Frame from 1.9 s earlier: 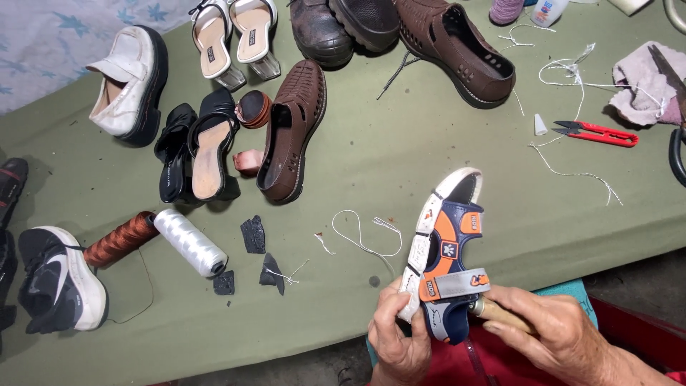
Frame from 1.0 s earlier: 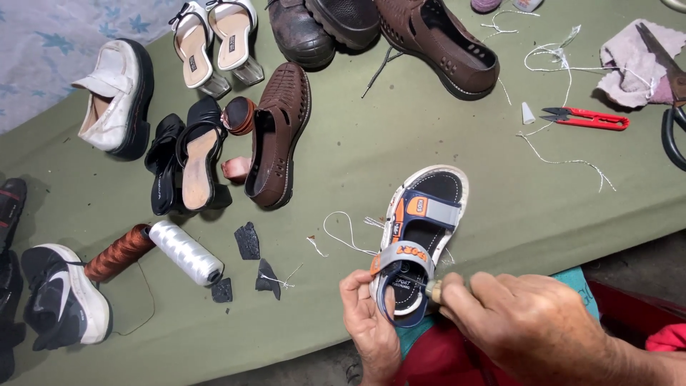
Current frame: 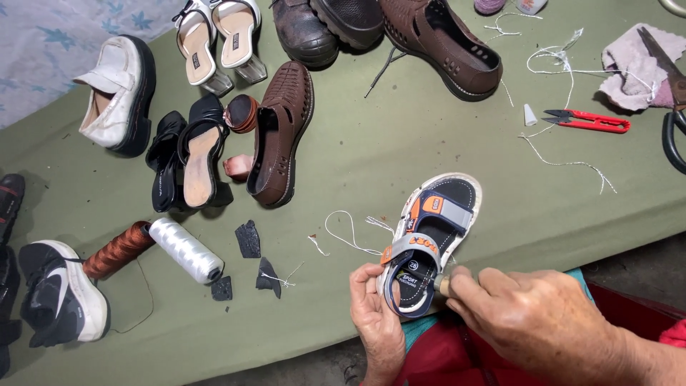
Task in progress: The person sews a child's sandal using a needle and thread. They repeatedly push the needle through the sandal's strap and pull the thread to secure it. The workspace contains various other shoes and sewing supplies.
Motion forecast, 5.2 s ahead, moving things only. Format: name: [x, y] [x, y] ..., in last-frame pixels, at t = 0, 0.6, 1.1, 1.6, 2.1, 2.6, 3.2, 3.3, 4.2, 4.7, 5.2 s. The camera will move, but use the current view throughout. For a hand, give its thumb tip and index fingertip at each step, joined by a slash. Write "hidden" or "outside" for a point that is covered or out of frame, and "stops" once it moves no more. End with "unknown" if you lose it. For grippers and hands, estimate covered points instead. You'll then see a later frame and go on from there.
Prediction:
navy and orange child's sandal: [430, 244] [423, 242] [421, 241] [422, 241] [417, 242] [420, 245] [428, 256] [423, 265] [488, 277] [515, 273] [496, 236]
wooden-handled sewing awl: [449, 286] [448, 291] [441, 290] [440, 287] [435, 286] [461, 291] [478, 313] [473, 326] [524, 326] [520, 308] [512, 288]
left hand: [392, 281]/[382, 272] [389, 283]/[382, 270] [387, 284]/[379, 271] [388, 285]/[379, 271] [384, 282]/[378, 272] [389, 290]/[385, 278] [387, 313]/[374, 301] [384, 315]/[358, 304] [450, 335]/[440, 311] [462, 319]/[460, 312] [437, 278]/[444, 272]
right hand: [455, 292]/[481, 299] [453, 297]/[483, 311] [447, 298]/[470, 301] [445, 299]/[469, 300] [439, 297]/[466, 302] [460, 299]/[469, 295] [458, 325]/[449, 292] [451, 339]/[445, 308] [506, 331]/[498, 306] [511, 314]/[509, 291] [503, 287]/[479, 273]

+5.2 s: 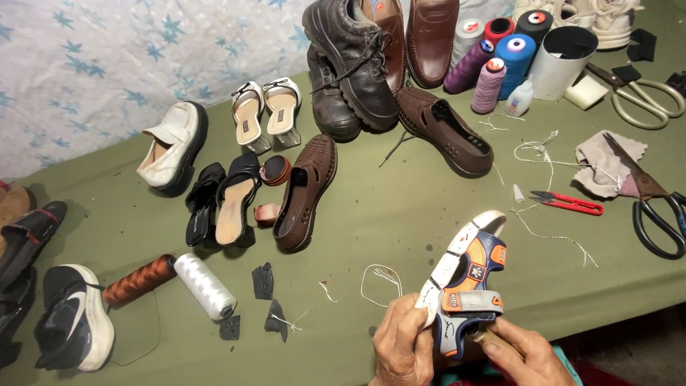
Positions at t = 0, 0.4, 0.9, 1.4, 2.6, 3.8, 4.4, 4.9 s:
navy and orange child's sandal: [465, 284] [462, 276] [454, 271] [453, 273] [394, 272] [426, 293] [426, 290] [414, 282]
wooden-handled sewing awl: [494, 343] [493, 339] [483, 337] [489, 339] [413, 320] [459, 346] [464, 347] [457, 343]
left hand: [419, 318]/[424, 312] [416, 313]/[422, 307] [411, 309]/[418, 296] [408, 311]/[417, 300] [381, 303]/[375, 292] [391, 322]/[391, 306] [394, 325]/[391, 302] [385, 317]/[382, 297]
right hand: [486, 341]/[465, 328] [489, 347]/[487, 324] [482, 342]/[468, 340] [487, 345]/[486, 332] [420, 337]/[423, 316] [464, 352]/[460, 357] [471, 349]/[464, 357] [466, 362]/[463, 345]

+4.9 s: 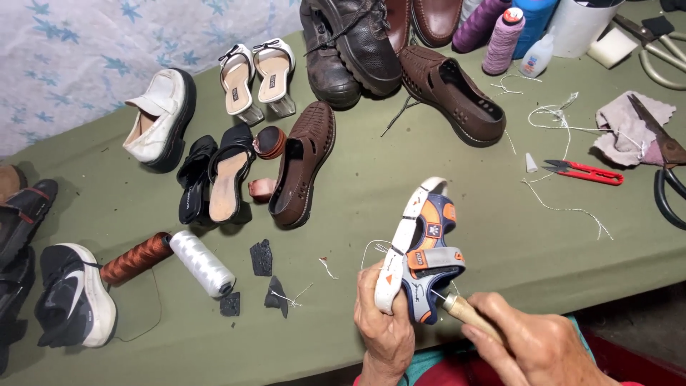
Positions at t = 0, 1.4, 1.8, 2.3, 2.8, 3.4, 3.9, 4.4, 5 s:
navy and orange child's sandal: [422, 250] [432, 257] [427, 255] [419, 247] [412, 250] [426, 261] [433, 260] [435, 262] [439, 263]
wooden-handled sewing awl: [464, 311] [472, 305] [453, 289] [422, 274] [424, 284] [460, 310] [469, 317] [479, 316] [472, 325]
left hand: [391, 285]/[389, 265] [398, 275]/[396, 261] [400, 271]/[388, 259] [375, 265]/[379, 257] [379, 268]/[373, 257] [397, 288]/[390, 272] [398, 289]/[392, 275] [404, 301]/[393, 268] [404, 296]/[397, 269]
right hand: [473, 329]/[471, 313] [480, 322]/[481, 310] [462, 302]/[462, 294] [423, 277]/[445, 290] [421, 291]/[447, 301] [466, 315]/[458, 324] [473, 327]/[461, 305] [482, 326]/[474, 302] [476, 317]/[478, 339]

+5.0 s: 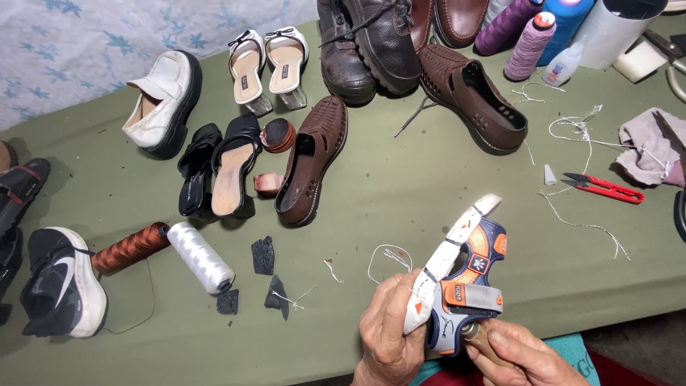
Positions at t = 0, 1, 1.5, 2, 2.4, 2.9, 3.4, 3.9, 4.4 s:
navy and orange child's sandal: [460, 277] [459, 280] [451, 277] [449, 273] [447, 270] [444, 263] stops
wooden-handled sewing awl: [482, 340] [486, 334] [474, 334] [473, 325] [476, 324] [471, 313] [470, 317] [471, 311] [468, 318]
left hand: [420, 310]/[413, 280] [418, 311]/[415, 282] [409, 302]/[409, 276] [411, 299]/[406, 274] [410, 297]/[406, 272] [410, 284]/[407, 264] stops
right hand: [488, 332]/[489, 355] [483, 340]/[471, 332] [478, 324]/[479, 351] [475, 327]/[452, 320] [473, 334]/[469, 321] [468, 318]/[469, 313] [464, 323]/[451, 318] [464, 319]/[461, 305] [463, 326]/[454, 315]

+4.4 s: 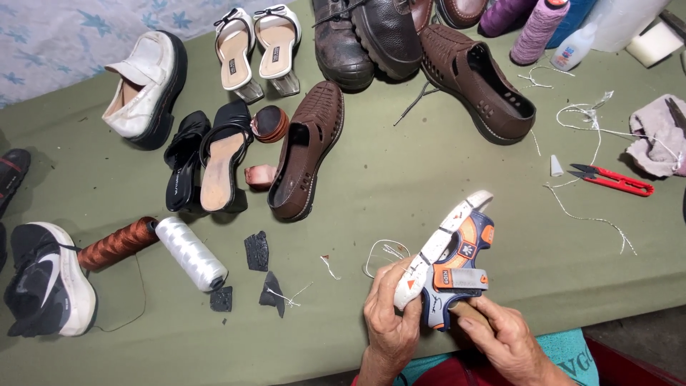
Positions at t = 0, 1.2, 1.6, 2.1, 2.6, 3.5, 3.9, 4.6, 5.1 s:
navy and orange child's sandal: [449, 263] [470, 265] [479, 281] [451, 274] [445, 268] [381, 236] [410, 250] [451, 271] [464, 285]
wooden-handled sewing awl: [468, 313] [479, 319] [476, 316] [472, 312] [468, 308] [483, 320] [476, 340] [512, 324] [495, 319]
left hand: [411, 285]/[412, 261] [428, 296]/[422, 276] [436, 316]/[430, 295] [411, 293]/[413, 271] [405, 286]/[406, 267] [343, 259]/[376, 241] [365, 274]/[361, 258] [395, 290]/[396, 273] [410, 296]/[412, 280]
right hand: [464, 322]/[454, 309] [471, 318]/[477, 321] [476, 328]/[472, 323] [473, 320]/[475, 318] [470, 316]/[475, 317] [486, 330]/[479, 316] [497, 362]/[482, 317] [528, 344]/[506, 305] [506, 334]/[480, 304]

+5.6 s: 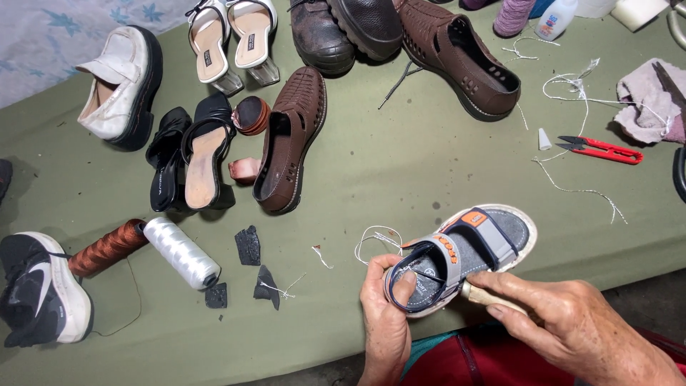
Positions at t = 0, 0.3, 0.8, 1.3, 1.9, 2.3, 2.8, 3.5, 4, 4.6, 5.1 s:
navy and orange child's sandal: [459, 257] [456, 257] [458, 258] [449, 258] [451, 260] [449, 259] [465, 283] [487, 309] [475, 295] [468, 292] [458, 277]
wooden-handled sewing awl: [483, 297] [492, 293] [487, 291] [480, 293] [482, 296] [483, 298] [507, 329] [503, 340] [511, 339] [502, 336] [503, 322]
left hand: [411, 274]/[403, 265] [408, 274]/[401, 265] [410, 272]/[403, 262] [405, 276]/[399, 268] [406, 277]/[400, 267] [408, 278]/[398, 267] [413, 309]/[407, 285] [433, 310]/[415, 285] [418, 306]/[419, 288] [422, 312]/[418, 287] [415, 296]/[400, 275]
right hand: [498, 310]/[472, 282] [508, 309]/[482, 279] [501, 307]/[479, 275] [492, 306]/[470, 278] [495, 311]/[475, 280] [493, 312]/[471, 281] [498, 332]/[481, 311] [500, 350]/[490, 319] [500, 340]/[480, 318] [492, 339]/[458, 317] [495, 325]/[474, 305]

